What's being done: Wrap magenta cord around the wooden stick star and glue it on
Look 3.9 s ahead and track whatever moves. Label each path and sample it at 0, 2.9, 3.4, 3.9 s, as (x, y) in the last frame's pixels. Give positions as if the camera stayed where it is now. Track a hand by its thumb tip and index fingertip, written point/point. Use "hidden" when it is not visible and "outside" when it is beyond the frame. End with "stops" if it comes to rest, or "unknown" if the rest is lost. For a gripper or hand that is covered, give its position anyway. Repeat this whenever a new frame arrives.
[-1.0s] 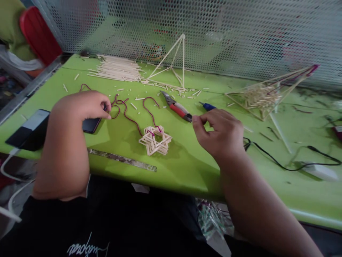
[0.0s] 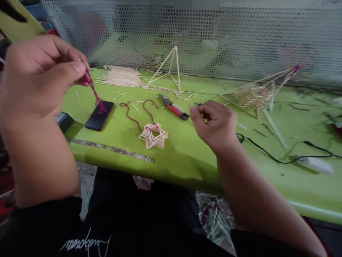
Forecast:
long magenta cord: (96, 96) (153, 148) (179, 154) (220, 169)
right hand: (190, 109)/(198, 121) (245, 211)/(253, 222) outside unknown

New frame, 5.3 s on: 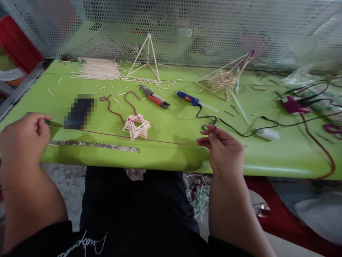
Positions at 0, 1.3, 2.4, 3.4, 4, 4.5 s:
long magenta cord: (126, 137) (127, 135) (131, 139) (133, 140) stops
red-handled cutting shears: (155, 98) (155, 98) (155, 98) (155, 98) (155, 98) (166, 98)
right hand: (205, 133)/(205, 128) (164, 145)/(163, 148) (169, 152)/(169, 154) (213, 142)/(210, 144) (165, 110)/(167, 107) (164, 104)/(170, 107)

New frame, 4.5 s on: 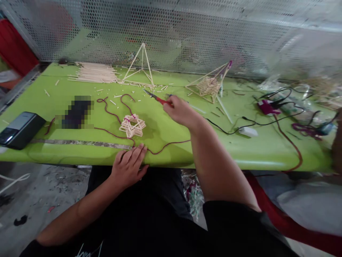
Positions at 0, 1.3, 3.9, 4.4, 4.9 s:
long magenta cord: (131, 139) (132, 139) (137, 149) (138, 153) (140, 156)
red-handled cutting shears: (159, 100) (180, 189) (197, 198) (234, 187) (207, 161)
left hand: (146, 162)/(149, 146) (147, 169)/(155, 154) (185, 193)/(176, 157) (127, 157)/(132, 150) (128, 145)/(127, 146)
right hand: (158, 106)/(164, 109) (185, 205)/(175, 209) (199, 215)/(191, 199) (239, 206)/(232, 192) unknown

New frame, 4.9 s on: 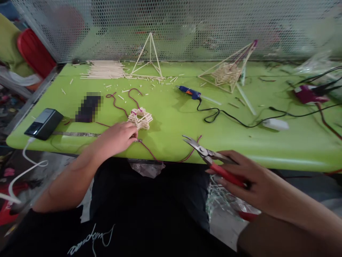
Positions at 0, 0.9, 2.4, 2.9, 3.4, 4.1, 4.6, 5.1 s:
long magenta cord: (147, 148) (143, 141) (169, 80) (170, 87) (179, 96) (176, 126) (163, 137) (157, 138)
red-handled cutting shears: (217, 155) (176, 118) stops
left hand: (135, 138)/(134, 139) (138, 135)/(135, 136) (129, 146)/(135, 149) (131, 156)/(138, 155) unknown

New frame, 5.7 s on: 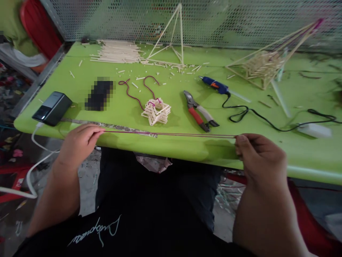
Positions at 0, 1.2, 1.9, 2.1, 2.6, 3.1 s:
long magenta cord: (170, 134) (148, 133) (146, 133) (144, 133) (143, 134) (139, 134)
red-handled cutting shears: (199, 112) (203, 112) (215, 147) (212, 145) (211, 142) (209, 151)
left hand: (100, 131)/(104, 132) (100, 129)/(98, 132) (100, 131)/(97, 133) (100, 131)/(98, 132) (101, 132)/(97, 133) (94, 132)/(90, 134)
right hand: (230, 136)/(235, 138) (196, 118)/(201, 119) (218, 161)/(218, 160) (216, 159)/(215, 156) (217, 156)/(218, 155) (217, 163)/(219, 164)

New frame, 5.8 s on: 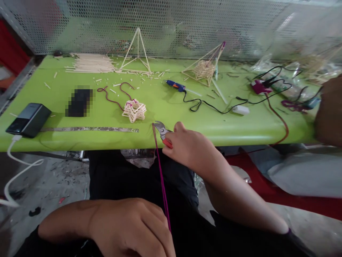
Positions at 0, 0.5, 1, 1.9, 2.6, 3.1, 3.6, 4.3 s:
long magenta cord: (162, 178) (164, 175) (168, 156) (151, 123) (141, 139) (137, 141) (139, 141) (141, 142)
red-handled cutting shears: (166, 136) (163, 125) (164, 102) (165, 102) (150, 125) (147, 127) (149, 126) (153, 124)
right hand: (168, 144)/(171, 146) (162, 136)/(165, 138) (158, 113)/(160, 111) (160, 111)/(161, 110) (152, 131)/(152, 132) (151, 132)/(151, 135) (153, 131)/(152, 134) (156, 128)/(154, 129)

